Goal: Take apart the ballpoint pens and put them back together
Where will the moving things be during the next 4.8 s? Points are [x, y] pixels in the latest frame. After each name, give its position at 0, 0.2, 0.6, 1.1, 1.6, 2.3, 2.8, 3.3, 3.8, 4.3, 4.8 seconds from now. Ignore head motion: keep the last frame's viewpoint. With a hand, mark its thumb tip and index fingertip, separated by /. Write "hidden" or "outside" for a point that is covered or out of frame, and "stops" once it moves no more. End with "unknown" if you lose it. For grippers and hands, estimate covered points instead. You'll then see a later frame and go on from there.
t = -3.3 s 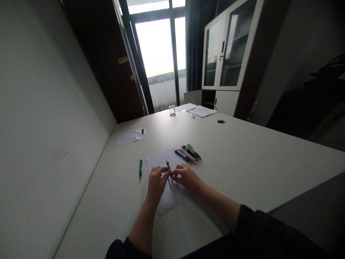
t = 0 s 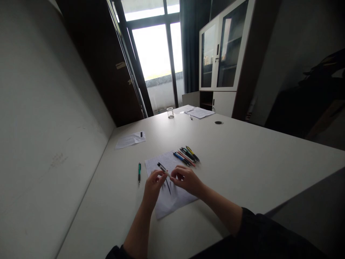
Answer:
white pen barrel with black clip: [165, 171] [173, 160] [178, 169] [179, 171] [179, 172] [179, 171] [179, 172] [178, 171] [178, 165] [163, 175] [157, 182]
left hand: [166, 175]/[167, 174] [159, 172]/[161, 171] [149, 175]/[150, 171] [138, 178]/[139, 175] [129, 187]/[132, 185] [129, 187]/[132, 186] [129, 186]/[132, 184] [131, 185]/[133, 182] [130, 183]/[134, 181] [153, 186]/[149, 174] [155, 186]/[157, 183]
right hand: [172, 177]/[173, 178] [177, 168]/[178, 170] [183, 175]/[184, 176] [181, 172]/[185, 174] [181, 170]/[184, 173] [181, 170]/[184, 173] [180, 172]/[184, 174] [182, 176]/[185, 176] [182, 168]/[184, 171] [172, 177]/[172, 176] [170, 180]/[168, 174]

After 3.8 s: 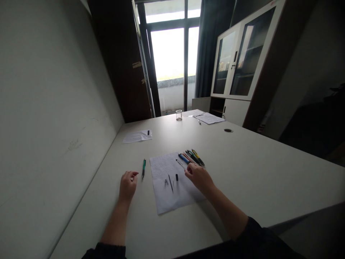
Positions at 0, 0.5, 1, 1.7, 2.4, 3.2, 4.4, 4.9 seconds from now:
white pen barrel with black clip: [183, 166] [168, 173] [161, 178] [159, 178] stops
black pen grip sleeve: [177, 177] [177, 177] [177, 175] [175, 170] [171, 174] [168, 180] [165, 177] [165, 177]
small silver pen ring: [174, 182] [174, 182] [174, 182] [174, 182] [174, 182] hidden [173, 180] [174, 175]
left hand: [135, 176]/[138, 175] [157, 182]/[154, 169] [159, 182]/[160, 180] [156, 181]/[159, 179] [157, 182]/[160, 179] [159, 184]/[164, 180] [157, 183]/[163, 176] [157, 183]/[163, 176]
right hand: [186, 169]/[188, 172] [177, 175]/[176, 175] [174, 179]/[172, 172] [178, 172]/[176, 170] [176, 175]/[173, 173] [171, 181]/[169, 177] [174, 179]/[173, 180] [174, 175]/[174, 176]

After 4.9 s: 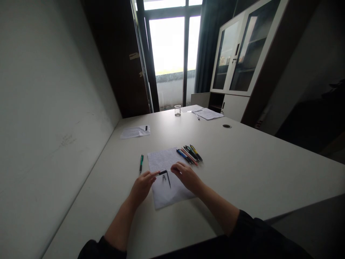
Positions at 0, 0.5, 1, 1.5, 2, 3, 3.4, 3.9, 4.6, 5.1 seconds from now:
thin pen ink refill: [169, 180] [169, 180] [169, 180] [169, 177] [170, 173] [175, 163] [169, 169] [168, 172] [168, 174] [164, 168]
right hand: [172, 170]/[171, 171] [171, 172]/[170, 171] [171, 172]/[169, 171] [170, 183]/[169, 183] [171, 180]/[170, 182] [182, 159]/[181, 160] [171, 171]/[170, 171] [170, 172]/[170, 172] [170, 173]/[173, 178] [169, 173]/[169, 174]

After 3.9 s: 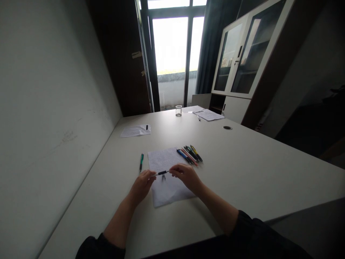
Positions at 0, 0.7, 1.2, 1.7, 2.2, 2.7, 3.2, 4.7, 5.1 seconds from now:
thin pen ink refill: [169, 171] [168, 173] [165, 167] [164, 166] [164, 167] [164, 167] [165, 168] hidden [164, 168]
silver pen nose cone: [163, 177] [163, 177] [163, 177] [163, 177] [163, 177] [163, 177] [163, 177] [165, 172] [167, 171]
small pen spring: [165, 178] [165, 178] [165, 178] [165, 175] [167, 175] [169, 164] [167, 167] hidden hidden
right hand: [171, 172]/[170, 172] [170, 172]/[173, 177] [169, 173]/[169, 174] [164, 178]/[162, 174] [168, 177]/[167, 174] [171, 164]/[170, 164] [169, 166]/[168, 167] [167, 177]/[163, 172] [167, 172]/[166, 172]

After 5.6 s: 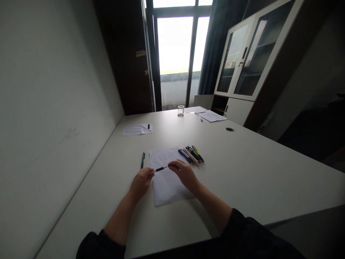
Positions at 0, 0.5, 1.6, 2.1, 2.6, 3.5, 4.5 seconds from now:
right hand: [170, 167]/[169, 166] [168, 170]/[167, 168] [168, 171]/[167, 169] [168, 172]/[168, 174] [167, 171]/[168, 172] [167, 173]/[167, 171] [168, 172]/[171, 177]

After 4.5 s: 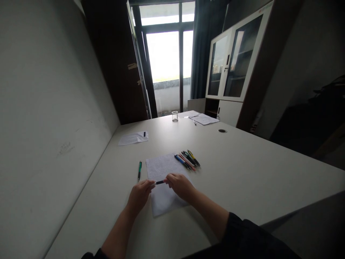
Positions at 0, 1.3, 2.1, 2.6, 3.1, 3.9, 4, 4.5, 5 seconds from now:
white pen barrel with black clip: [154, 183] [155, 183] [159, 183] [175, 167] [176, 166] [181, 162] stops
black pen grip sleeve: [160, 182] [161, 182] [168, 183] [172, 178] [172, 176] [175, 172] stops
left hand: [153, 186]/[156, 185] [153, 186]/[157, 183] [154, 186]/[151, 179] [146, 180]/[143, 173] [146, 179]/[145, 174] [147, 180]/[147, 175] stops
right hand: [165, 180]/[167, 185] [166, 182]/[168, 186] [167, 185]/[166, 185] [172, 175]/[180, 153] [173, 172]/[182, 153] [176, 167]/[187, 152] [177, 166]/[187, 152] stops

